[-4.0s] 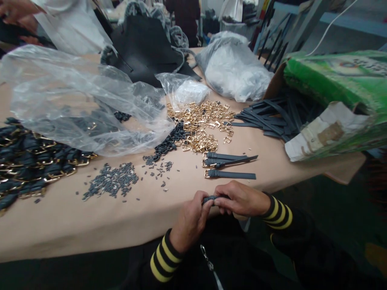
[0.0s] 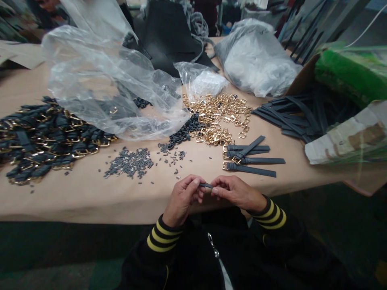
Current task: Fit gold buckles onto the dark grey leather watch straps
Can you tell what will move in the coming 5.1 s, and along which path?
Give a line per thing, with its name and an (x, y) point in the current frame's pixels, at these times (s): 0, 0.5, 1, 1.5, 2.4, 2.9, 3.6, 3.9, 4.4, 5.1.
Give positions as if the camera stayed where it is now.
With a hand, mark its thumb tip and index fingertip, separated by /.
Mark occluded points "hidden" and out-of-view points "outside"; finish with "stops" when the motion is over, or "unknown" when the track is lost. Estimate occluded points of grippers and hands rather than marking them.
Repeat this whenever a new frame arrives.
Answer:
dark grey leather strap: (214, 189) (216, 186) (212, 187) (226, 202) (218, 196) (215, 176) (210, 168) (211, 163) (218, 176) (218, 177)
small dark grey keeper loop: hidden hidden hidden hidden hidden hidden hidden (193, 159) (203, 172) (209, 170)
left hand: (202, 180)/(204, 183) (202, 180)/(199, 175) (203, 178)/(201, 180) (206, 180)/(208, 178) (201, 179)/(206, 180) (190, 169)/(195, 168) (173, 148)/(174, 150) (193, 162)/(192, 163) (204, 176)/(204, 176) (206, 178)/(206, 171)
right hand: (213, 191)/(211, 191) (213, 191)/(212, 186) (211, 187)/(208, 191) (210, 183)/(207, 187) (206, 182)/(202, 187) (211, 174)/(209, 177) (204, 169)/(204, 171) (207, 164)/(208, 171) (214, 175)/(215, 181) (214, 172)/(211, 179)

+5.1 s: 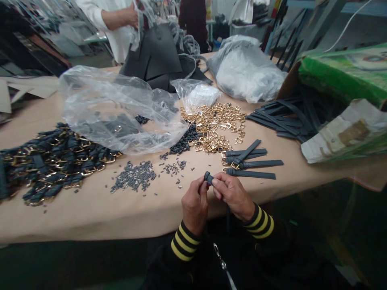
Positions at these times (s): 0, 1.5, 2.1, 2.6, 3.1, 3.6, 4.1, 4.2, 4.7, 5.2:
dark grey leather strap: (215, 184) (211, 182) (220, 172) (218, 178) (221, 182) (219, 183) (218, 182) (218, 182) (216, 190) (221, 185)
left hand: (206, 186)/(206, 179) (196, 168)/(198, 171) (197, 148)/(199, 150) (210, 173)/(209, 179) (211, 183)/(211, 185) (209, 185)/(209, 184) (206, 184)/(205, 180) stops
right hand: (213, 179)/(211, 186) (211, 183)/(213, 184) (217, 171)/(217, 172) (208, 181)/(206, 182) (210, 186)/(207, 182) (210, 191)/(212, 193) (210, 186)/(213, 191) (210, 187)/(213, 188) (217, 191)/(215, 192) (219, 185)/(218, 186)

